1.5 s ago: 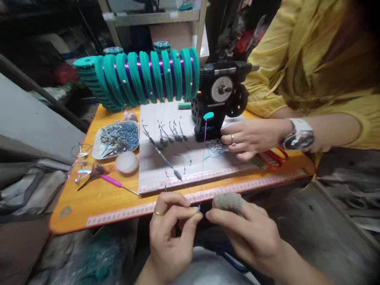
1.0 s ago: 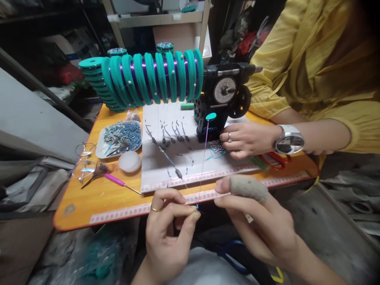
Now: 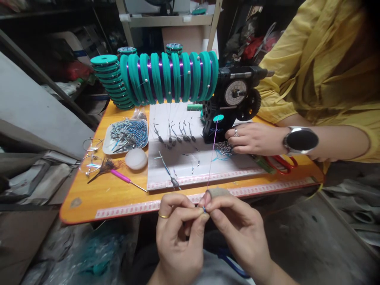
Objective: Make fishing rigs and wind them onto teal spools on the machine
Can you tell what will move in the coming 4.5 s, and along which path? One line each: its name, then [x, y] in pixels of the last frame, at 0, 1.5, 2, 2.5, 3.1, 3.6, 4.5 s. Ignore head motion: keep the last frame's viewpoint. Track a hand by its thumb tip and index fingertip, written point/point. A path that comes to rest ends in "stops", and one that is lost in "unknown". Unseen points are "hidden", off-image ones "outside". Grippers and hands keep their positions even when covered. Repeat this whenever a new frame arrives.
fishing line rig with dark sinker and blue swivel: [175, 183] [177, 171] [180, 171] [175, 173] [178, 176] stops
left hand: [199, 214]/[205, 218] [183, 200]/[183, 208] [184, 208]/[189, 210] [183, 206]/[188, 208] [179, 193]/[178, 204] [180, 196]/[186, 193] [182, 197]/[173, 177]
right hand: [210, 210]/[207, 212] [201, 200]/[198, 197] [209, 210]/[194, 214] [211, 202]/[189, 199] [187, 200]/[182, 197] [194, 193]/[192, 190] [191, 193]/[188, 192]

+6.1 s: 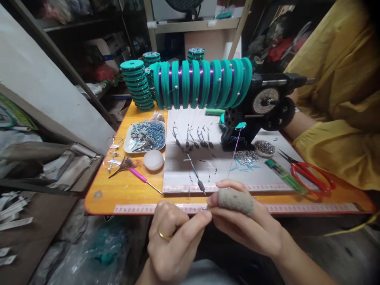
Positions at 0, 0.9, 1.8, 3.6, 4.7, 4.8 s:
fishing line rig with dark sinker and blue swivel: [201, 185] [188, 198] [186, 194] [149, 183] [185, 193] [175, 194]
pink-handled hook needle: [144, 180] [144, 180] hidden [161, 248] hidden hidden
blue-handled cutters: hidden hidden hidden [241, 278] [217, 271] [201, 256]
left hand: [195, 219]/[207, 214] [184, 218]/[184, 219] [162, 235]/[167, 230] [157, 225]/[152, 218] [174, 239]/[180, 245] [172, 242]/[179, 247]
right hand: [214, 213]/[207, 211] [200, 228]/[190, 236] [200, 221]/[195, 221] [238, 277]/[229, 256] outside/[196, 250] [203, 274]/[188, 235]

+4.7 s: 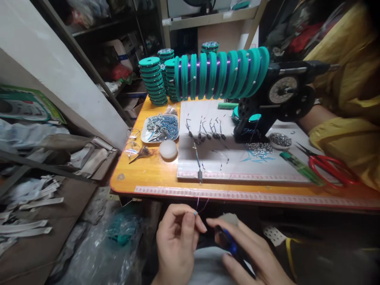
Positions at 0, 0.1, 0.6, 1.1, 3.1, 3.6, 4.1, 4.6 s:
fishing line rig with dark sinker and blue swivel: [199, 175] [190, 176] [186, 175] [180, 173] [194, 144] [184, 165] [191, 155] [179, 173]
blue-handled cutters: [229, 241] [215, 229] [214, 227] [216, 222] hidden hidden hidden hidden
left hand: [191, 210]/[195, 218] [188, 213]/[194, 218] [187, 208]/[191, 210] [181, 208]/[186, 216] [185, 190]/[180, 185] [175, 183]/[183, 202] unknown
right hand: [224, 260]/[209, 224] [215, 243]/[202, 212] [206, 232]/[201, 235] [209, 231]/[204, 229] [187, 156]/[189, 118] [185, 177]/[170, 161] [185, 169]/[175, 156] [187, 156]/[183, 158]

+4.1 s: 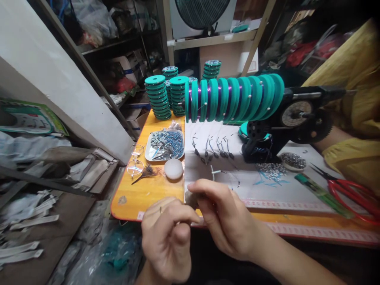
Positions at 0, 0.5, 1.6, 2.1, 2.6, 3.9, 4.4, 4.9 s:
fishing line rig with dark sinker and blue swivel: [207, 190] [194, 211] [219, 206] [210, 199] [203, 195] [189, 201] [192, 201] [196, 202]
red-handled pliers: [348, 195] [348, 195] [348, 195] [348, 195] [376, 196] outside stops
right hand: [200, 205]/[190, 193] [202, 190]/[196, 191] [217, 244]/[210, 243] [315, 209]/[304, 192] [373, 197]/[373, 178] [229, 284]/[211, 255] [227, 284]/[210, 257] outside/[211, 259]

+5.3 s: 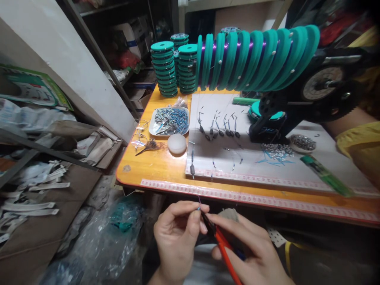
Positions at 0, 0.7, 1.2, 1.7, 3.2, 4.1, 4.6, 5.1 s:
fishing line rig with dark sinker and blue swivel: [192, 169] [201, 169] [197, 170] [192, 170] [197, 171] [197, 169] [201, 165] [209, 169]
pink-handled hook needle: hidden hidden hidden hidden hidden hidden [209, 241] [222, 244]
red-handled pliers: [222, 241] [221, 241] [221, 242] [224, 246] [226, 248] [248, 246] [291, 249] [234, 245]
left hand: [198, 211]/[198, 205] [196, 212]/[198, 207] [197, 214]/[198, 210] [195, 212]/[197, 209] [197, 216]/[200, 214] [193, 209]/[194, 205] [198, 199]/[199, 204] [211, 210]/[211, 210]
right hand: [221, 242]/[206, 216] [220, 243]/[205, 216] [220, 243]/[206, 221] [217, 248]/[204, 221] [214, 252]/[204, 228] [234, 243]/[228, 218] [272, 244]/[269, 216] [240, 244]/[232, 219]

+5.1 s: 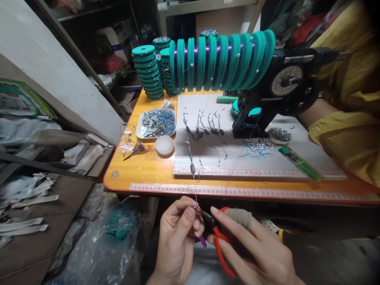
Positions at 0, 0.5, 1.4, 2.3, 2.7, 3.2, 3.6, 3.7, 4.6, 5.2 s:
fishing line rig with dark sinker and blue swivel: [192, 168] [190, 168] [178, 159] [180, 165] [196, 164] [188, 171] [179, 176] [175, 177] [185, 210] [185, 214]
pink-handled hook needle: [201, 237] [201, 237] hidden hidden [152, 171] [146, 170] stops
red-handled pliers: [220, 237] [219, 237] [342, 177] [320, 161] stops
left hand: [195, 207]/[196, 207] [194, 206]/[195, 207] [174, 198]/[171, 192] [169, 212]/[177, 214] [153, 175]/[163, 170] [159, 202]/[160, 193] [175, 163]/[192, 171] [172, 165]/[188, 175] [184, 192]/[195, 213] [184, 198]/[195, 218]
right hand: [226, 236]/[216, 213] [223, 234]/[212, 211] [345, 174]/[342, 161] [182, 205]/[180, 204] [210, 200]/[207, 200] [198, 219]/[195, 218] [192, 226]/[180, 220] [197, 136]/[179, 131] [181, 126]/[194, 148] [180, 125]/[194, 148]

